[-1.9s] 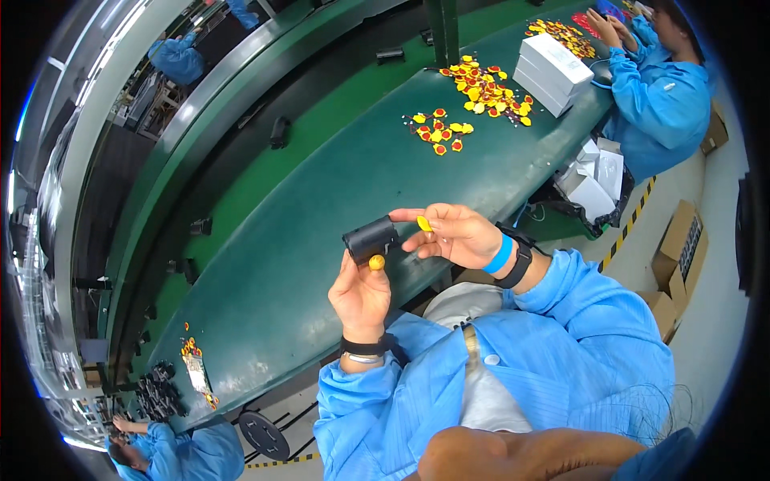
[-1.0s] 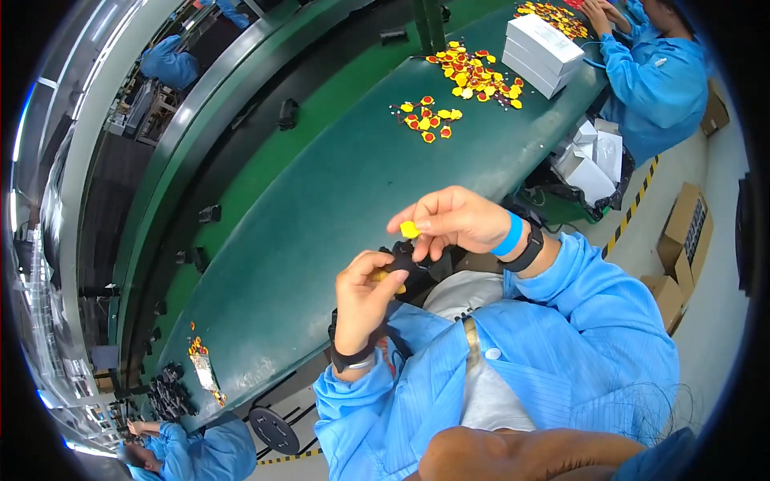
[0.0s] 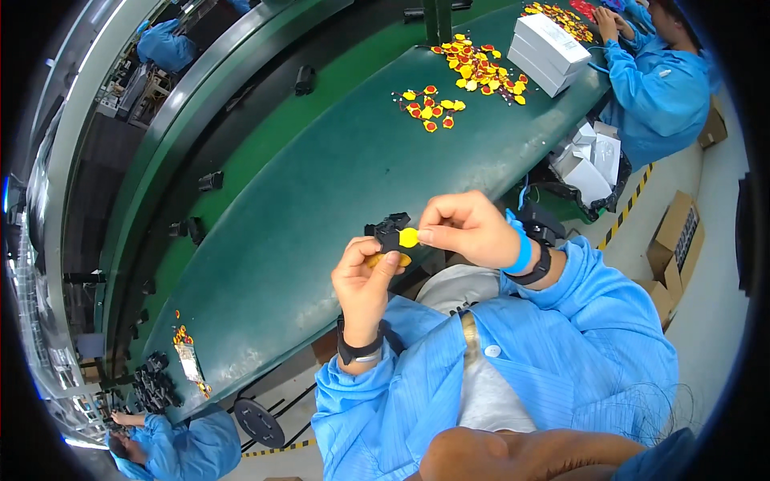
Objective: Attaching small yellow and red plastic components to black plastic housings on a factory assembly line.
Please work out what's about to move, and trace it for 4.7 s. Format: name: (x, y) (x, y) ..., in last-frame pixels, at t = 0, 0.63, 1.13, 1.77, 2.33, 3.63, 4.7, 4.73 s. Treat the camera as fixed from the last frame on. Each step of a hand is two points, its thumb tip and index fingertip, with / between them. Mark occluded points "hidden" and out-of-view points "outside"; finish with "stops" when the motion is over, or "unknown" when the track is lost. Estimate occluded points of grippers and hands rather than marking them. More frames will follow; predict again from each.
black plastic housing: (390, 233) (385, 229) (383, 234) (361, 189) (289, 110) (353, 65) stops
yellow hexagonal component: (409, 237) (397, 241) (398, 250) (372, 202) (297, 112) (369, 68) stops
yellow hexagonal component: hidden hidden hidden hidden (429, 90) (398, 155) (410, 188) (411, 189)
left hand: (393, 254)/(385, 247) (399, 254)/(390, 250) (402, 258)/(393, 258) (361, 215)/(356, 212) (295, 120)/(274, 104) (394, 172)/(402, 172) (411, 202)/(410, 195) (412, 201)/(410, 195)
right hand: (425, 233)/(427, 237) (410, 239)/(420, 244) (406, 250)/(399, 236) (405, 213)/(389, 182) (444, 102)/(437, 93) (406, 139)/(404, 140) (421, 184)/(425, 194) (422, 185)/(425, 195)

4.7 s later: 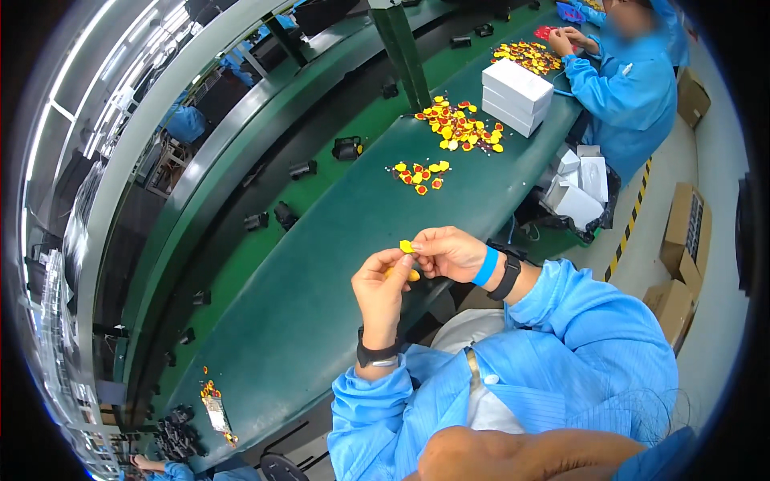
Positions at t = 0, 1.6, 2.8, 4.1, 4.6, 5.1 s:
black plastic housing: (285, 215) (285, 215) (285, 215) (347, 122) (384, 222) (408, 265)
yellow hexagonal component: (407, 247) (428, 230) (440, 213) (449, 202) (445, 200) (426, 251)
left hand: (408, 257)/(406, 252) (373, 400)/(371, 402) (352, 416)/(350, 418) (319, 126)/(322, 136) (348, 235)/(374, 236) (385, 276)/(402, 261)
right hand: (415, 242)/(419, 250) (434, 228)/(439, 236) (446, 219)/(451, 224) (451, 219)/(453, 221) (449, 204)/(448, 208) (435, 245)/(428, 251)

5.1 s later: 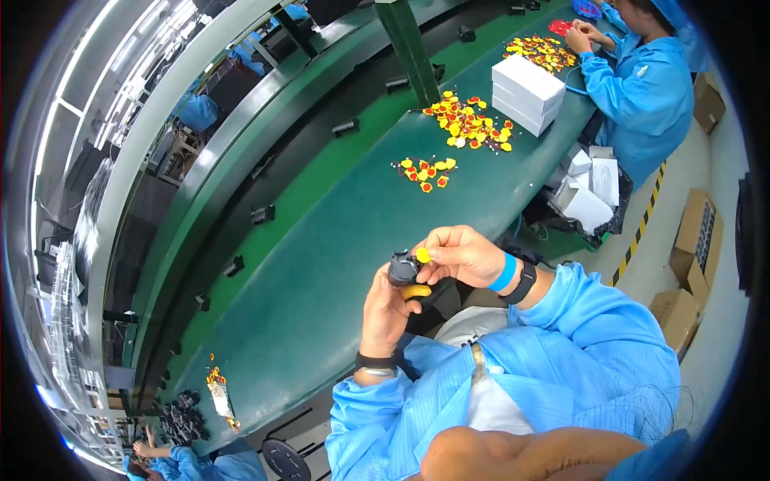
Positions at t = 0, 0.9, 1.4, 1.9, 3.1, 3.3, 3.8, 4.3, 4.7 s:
black plastic housing: (403, 269) (373, 274) (363, 276) (346, 276) (288, 189) (300, 177) (308, 160) stops
yellow hexagonal component: (422, 255) (366, 276) (358, 282) (346, 284) (298, 185) (304, 176) (316, 158) stops
yellow hexagonal component: hidden hidden hidden hidden hidden hidden (451, 143) (435, 162) (388, 244)
left hand: (384, 276)/(402, 260) (400, 292)/(390, 292) (400, 295)/(389, 294) (395, 294)/(387, 297) (298, 208)/(293, 207) (294, 199)/(286, 189) (333, 231)/(328, 220) (392, 236)/(395, 229) (391, 246)/(394, 237)
right hand: (433, 248)/(426, 254) (412, 272)/(414, 274) (406, 280)/(412, 280) (402, 282)/(405, 274) (444, 186)/(445, 164) (458, 183)/(457, 161) (456, 170)/(454, 167) (441, 168)/(444, 170) (417, 244)/(417, 245)

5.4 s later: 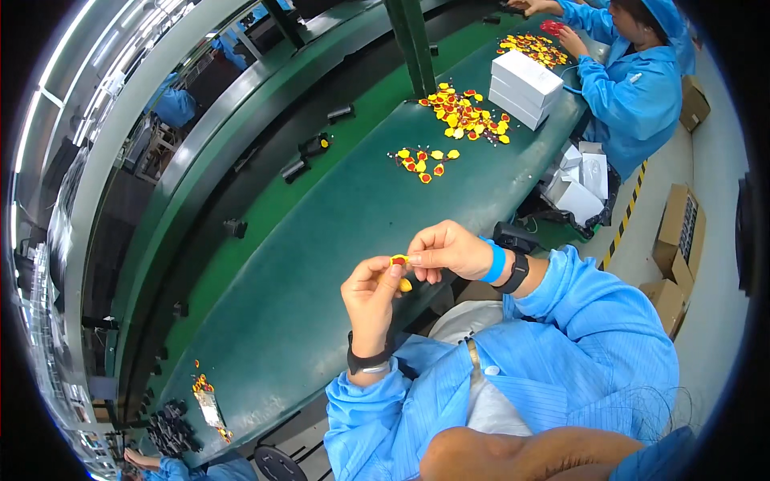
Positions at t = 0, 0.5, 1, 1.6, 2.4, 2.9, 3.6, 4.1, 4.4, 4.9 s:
yellow hexagonal component: (399, 260) (408, 261) (414, 272) (422, 234) (438, 201) (447, 200) (448, 197) (439, 209) (434, 214) (432, 225)
left hand: (397, 268)/(394, 258) (405, 269)/(406, 264) (402, 269)/(405, 268) (358, 405)/(353, 398) (358, 389)/(366, 387) (357, 386)/(358, 376) (384, 388)/(372, 402) (383, 390)/(380, 397) (376, 389)/(374, 395) (363, 391)/(363, 396)
right hand: (415, 257)/(413, 265) (418, 256)/(419, 262) (423, 265)/(424, 269) (433, 233)/(435, 239) (447, 202)/(447, 208) (458, 197)/(454, 202) (457, 196)/(456, 201) (447, 206)/(448, 212) (442, 212)/(442, 217) (441, 223)/(440, 228)

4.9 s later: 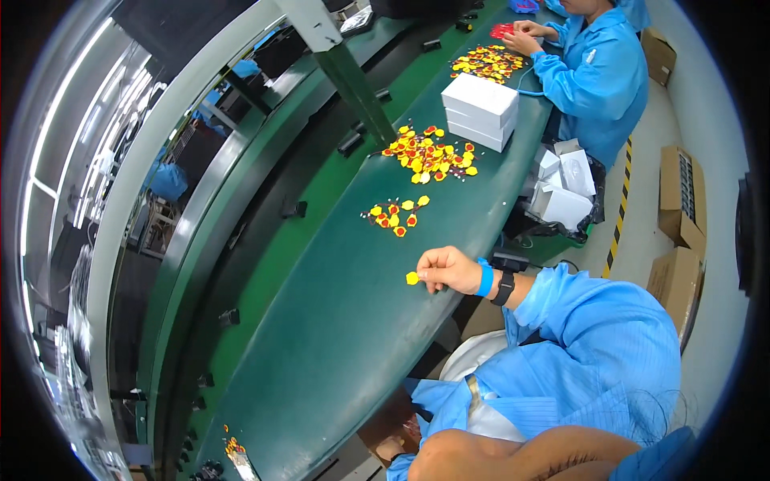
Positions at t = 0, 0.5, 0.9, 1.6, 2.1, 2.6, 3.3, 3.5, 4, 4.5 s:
yellow hexagonal component: (413, 278) (413, 282) (416, 276) (423, 267) (425, 267) (417, 273) stops
left hand: (393, 433)/(394, 437) (396, 427)/(400, 430) (401, 436)/(405, 439) (387, 438)/(394, 434) (303, 390)/(298, 366) (364, 393)/(372, 398) (385, 360)/(389, 369) (384, 361)/(389, 369) (384, 368)/(387, 377) (371, 390)/(374, 400)
right hand: (420, 274)/(421, 279) (421, 279)/(421, 283) (423, 272)/(425, 277) (428, 263)/(429, 266) (430, 260)/(432, 266) (423, 269)/(423, 271) (418, 271)/(420, 277) (418, 270)/(419, 276) stops

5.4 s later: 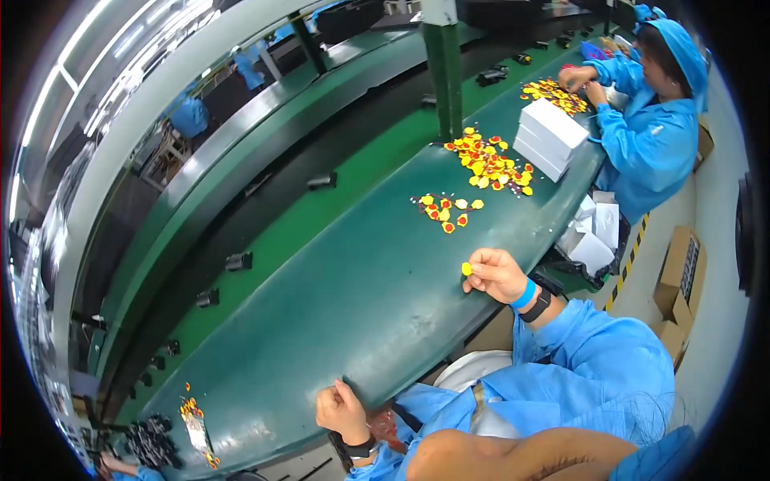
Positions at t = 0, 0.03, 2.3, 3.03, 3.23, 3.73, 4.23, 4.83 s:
yellow hexagonal component: (467, 268) (467, 269) (468, 276) (419, 332) (414, 344) (409, 346) (407, 346) (410, 357)
black plastic housing: (238, 261) (238, 261) (280, 213) (393, 341) (396, 348) stops
left hand: (337, 383)/(340, 396) (337, 383)/(341, 396) (276, 220)/(275, 228) (399, 350)/(393, 343) (407, 357)/(398, 351) (412, 356)/(404, 355) (409, 354)/(400, 356) (413, 360)/(405, 364)
right hand: (473, 266)/(473, 271) (474, 266)/(473, 271) (474, 272)/(472, 278) (430, 323)/(434, 328) (423, 337)/(428, 342) (417, 339)/(425, 343) (414, 341)/(422, 343) (414, 356)/(419, 347)

